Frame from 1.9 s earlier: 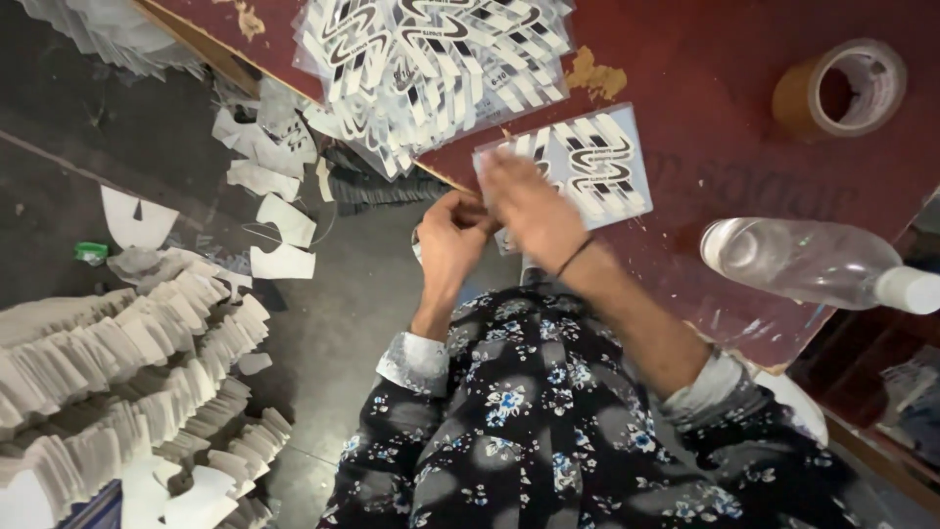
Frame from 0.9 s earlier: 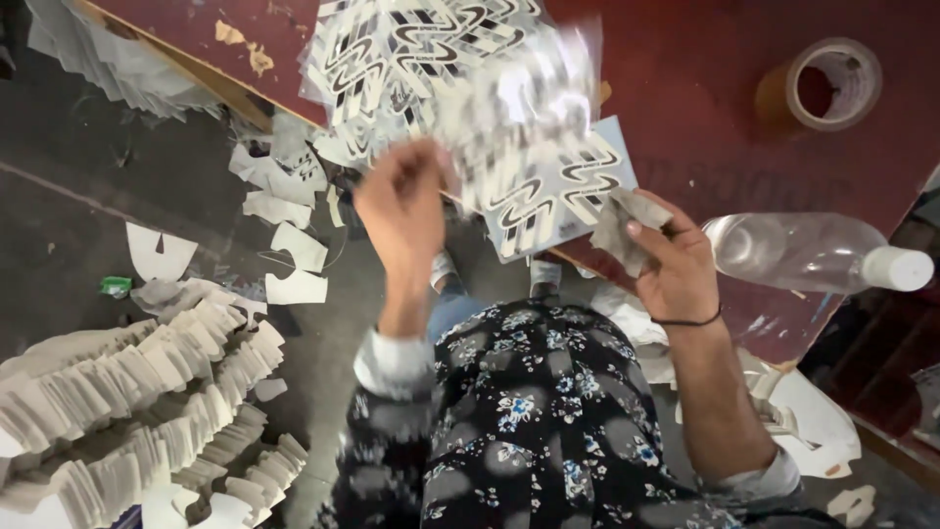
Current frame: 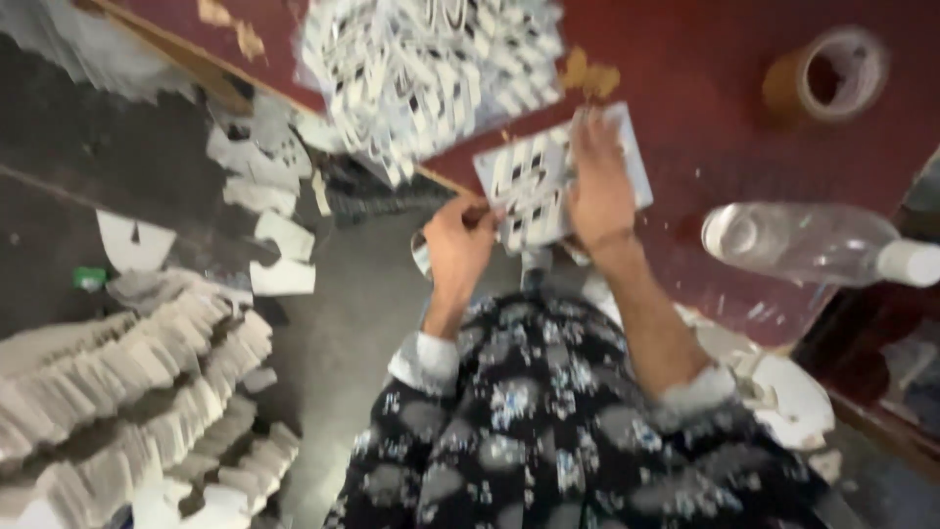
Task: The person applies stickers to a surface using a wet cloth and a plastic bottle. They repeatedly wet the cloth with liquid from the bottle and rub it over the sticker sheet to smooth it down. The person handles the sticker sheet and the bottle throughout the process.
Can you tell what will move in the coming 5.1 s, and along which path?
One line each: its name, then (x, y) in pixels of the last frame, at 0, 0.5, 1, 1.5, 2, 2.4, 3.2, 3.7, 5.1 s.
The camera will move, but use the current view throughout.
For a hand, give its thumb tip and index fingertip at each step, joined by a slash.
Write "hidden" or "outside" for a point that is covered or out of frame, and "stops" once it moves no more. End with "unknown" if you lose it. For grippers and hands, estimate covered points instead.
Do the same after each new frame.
small grey cloth: (600, 202) (575, 191) (614, 198) (615, 190) (610, 168) (597, 190) (572, 185) (581, 176) (549, 215)
clear sticker sheet with black and white logos: (562, 178) (564, 176) (468, 14) (432, 36) stops
left hand: (499, 207)/(489, 205) (493, 207)/(487, 203) (417, 93)/(386, 74) (511, 204)/(491, 185) (488, 221)/(471, 196) (459, 235)/(442, 212) (489, 251)/(466, 234) (487, 199)/(470, 195) (491, 207)/(487, 204)
right hand: (559, 183)/(555, 140) (597, 200)/(582, 173) (657, 203)/(644, 178) (651, 180)/(648, 166) (654, 137)/(656, 128) (612, 215)/(616, 196) (578, 217)/(584, 187) (530, 285)/(553, 183) (559, 260)/(545, 229)

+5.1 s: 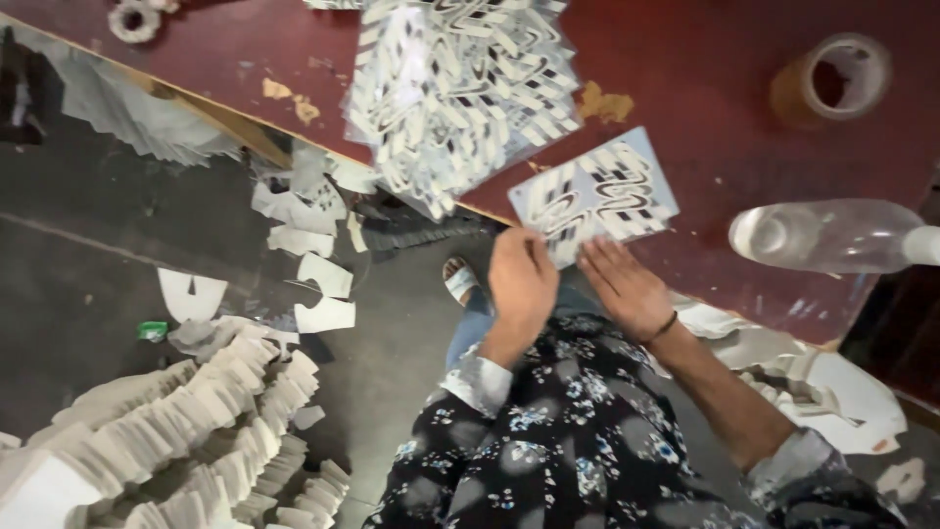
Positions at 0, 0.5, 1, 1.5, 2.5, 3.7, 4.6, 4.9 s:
small grey cloth: (590, 238) (596, 221) (624, 205) (653, 189) (635, 182) (612, 217) (682, 212) (641, 203)
clear sticker sheet with black and white logos: (596, 201) (473, 86) (473, 86) (473, 86) (473, 86) (473, 86) hidden hidden
clear sticker sheet with black and white logos: hidden (608, 191) (618, 193) (613, 197) (620, 197) (621, 204) (554, 91) (554, 91)
left hand: (534, 237)/(530, 235) (485, 190)/(470, 184) (550, 241)/(538, 234) (548, 241)/(534, 238) (546, 234)/(532, 233) (545, 225)/(525, 227) (513, 214)/(498, 209) (543, 236)/(528, 234)
right hand: (605, 279)/(588, 252) (677, 202)/(687, 172) (586, 291)/(611, 213) (606, 256)/(608, 198) (608, 225)/(628, 185) (629, 266)/(601, 238) (709, 215)/(706, 197) (678, 195)/(673, 176)

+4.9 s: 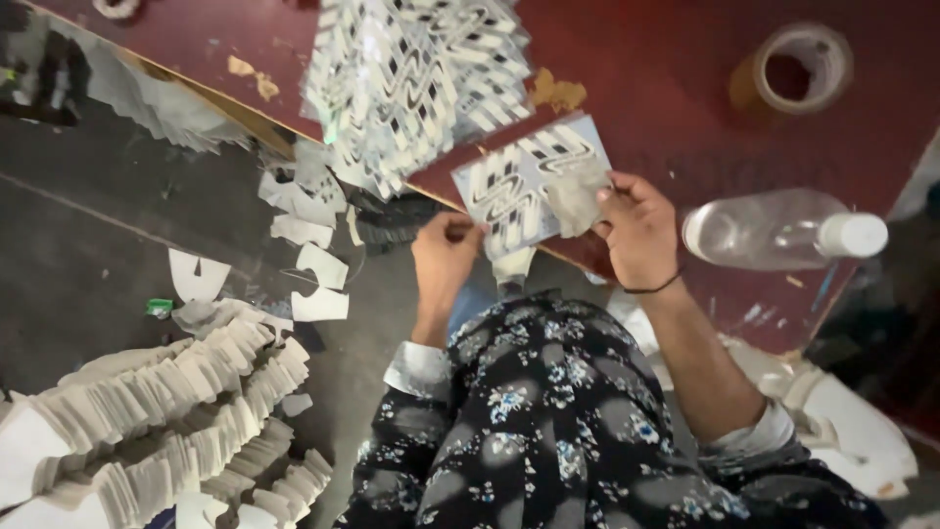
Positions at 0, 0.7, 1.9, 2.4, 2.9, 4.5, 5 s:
small grey cloth: (576, 198) hidden hidden (588, 209) hidden (610, 208) (665, 226)
clear sticker sheet with black and white logos: (532, 185) (541, 191) (557, 185) (425, 87) (428, 69) stops
left hand: (481, 224)/(470, 223) (485, 229)/(477, 233) (491, 225)/(480, 227) (410, 159)/(401, 154) (484, 223)/(472, 222) (463, 219)/(459, 217) (463, 215)/(459, 212)
right hand: (607, 192)/(605, 174) (516, 250)/(534, 184) (524, 285)/(535, 224) (604, 223)/(604, 197) (500, 279)/(514, 213) (647, 226)/(629, 200) unknown

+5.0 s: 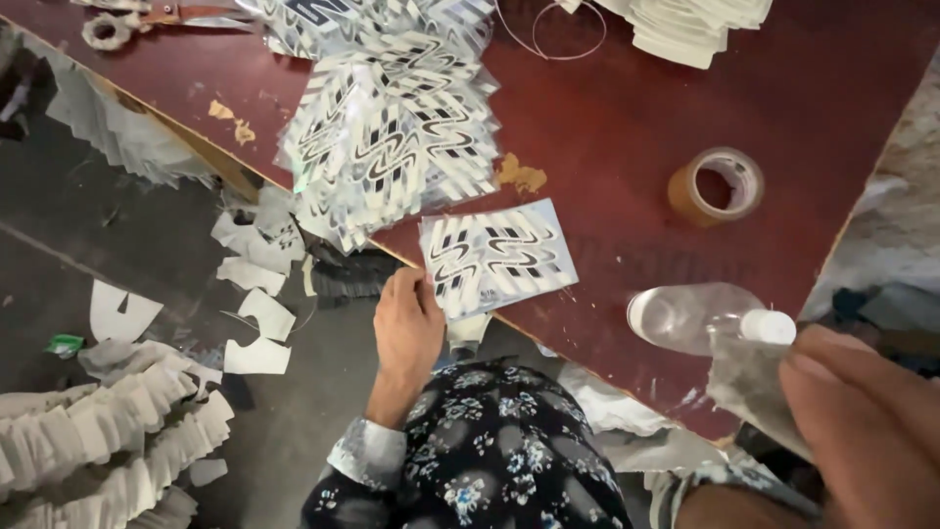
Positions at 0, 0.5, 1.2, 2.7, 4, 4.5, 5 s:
small grey cloth: (615, 320) (676, 351) (553, 278) (500, 281) (505, 265) (517, 248) (529, 230)
clear sticker sheet with black and white logos: (496, 259) (498, 248) (397, 147) stops
clear sticker sheet with black and white logos: hidden hidden (502, 263) (500, 268) (493, 253) (511, 257) (534, 253)
left hand: (430, 282)/(427, 279) (424, 277)/(420, 276) (401, 255)/(399, 251) (449, 304)/(437, 309) (443, 292)/(432, 298) (451, 295)/(451, 297) (472, 286)/(470, 280)

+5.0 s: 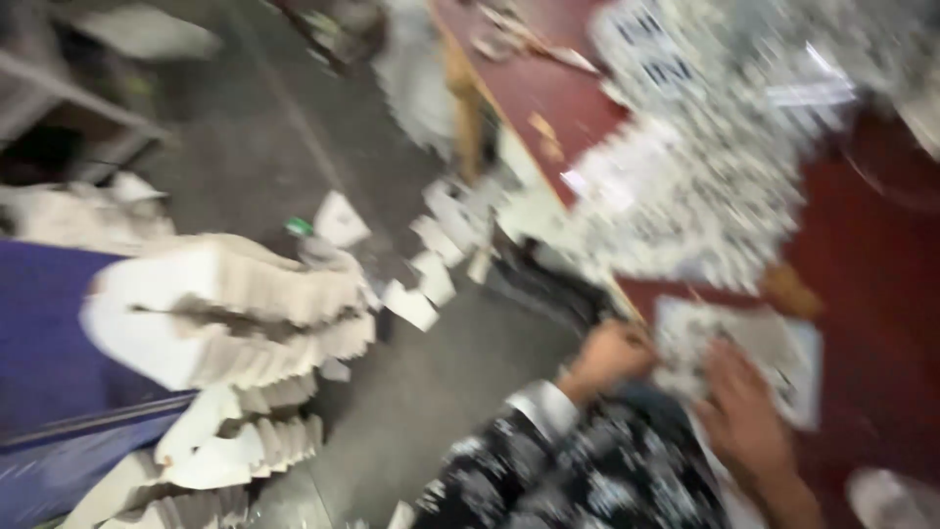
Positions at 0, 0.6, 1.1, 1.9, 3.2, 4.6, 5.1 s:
small grey cloth: (756, 338) (741, 334) (714, 322) (694, 397) (717, 347) hidden hidden
clear sticker sheet with black and white logos: (734, 360) (705, 345) (706, 342) (710, 341) (683, 206) stops
left hand: (653, 354)/(650, 348) (639, 346)/(623, 350) (641, 346)/(626, 349) (634, 349)/(627, 351) (646, 326)/(632, 315) (645, 338)/(627, 325) (646, 338)/(628, 327)
right hand: (697, 401)/(709, 356) (744, 343)/(772, 330) (701, 346)/(724, 322) (712, 417)/(698, 393) (740, 353)/(744, 342) (661, 366)/(702, 331) (712, 340)/(723, 302)

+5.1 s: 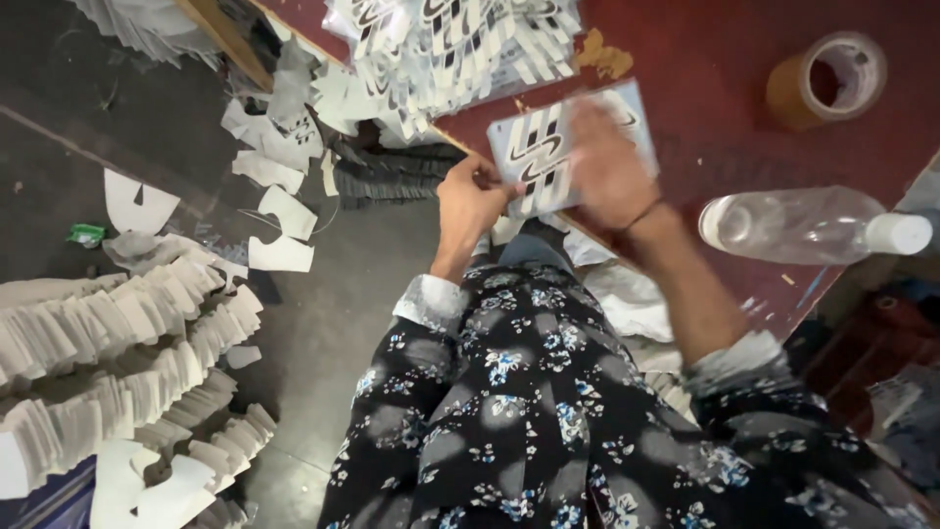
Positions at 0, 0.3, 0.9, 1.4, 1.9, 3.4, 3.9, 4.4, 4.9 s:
clear sticker sheet with black and white logos: (573, 147) (570, 144) (572, 124) (497, 12) stops
clear sticker sheet with black and white logos: hidden hidden (586, 174) (569, 142) (562, 149) (572, 141) (565, 149) stops
left hand: (518, 186)/(497, 183) (511, 180)/(497, 183) (496, 139)/(497, 136) (506, 173)/(492, 166) (509, 177)/(489, 168) (514, 180)/(499, 166) (511, 186)/(495, 174) (501, 182)/(490, 180) (504, 183)/(495, 171)
right hand: (574, 156)/(571, 111) (582, 213)/(572, 174) (624, 204)/(625, 180) (528, 229)/(528, 177) (556, 144)/(580, 94) (551, 193)/(557, 154) (544, 158)/(562, 107) (515, 219)/(544, 139) (564, 237)/(536, 203)

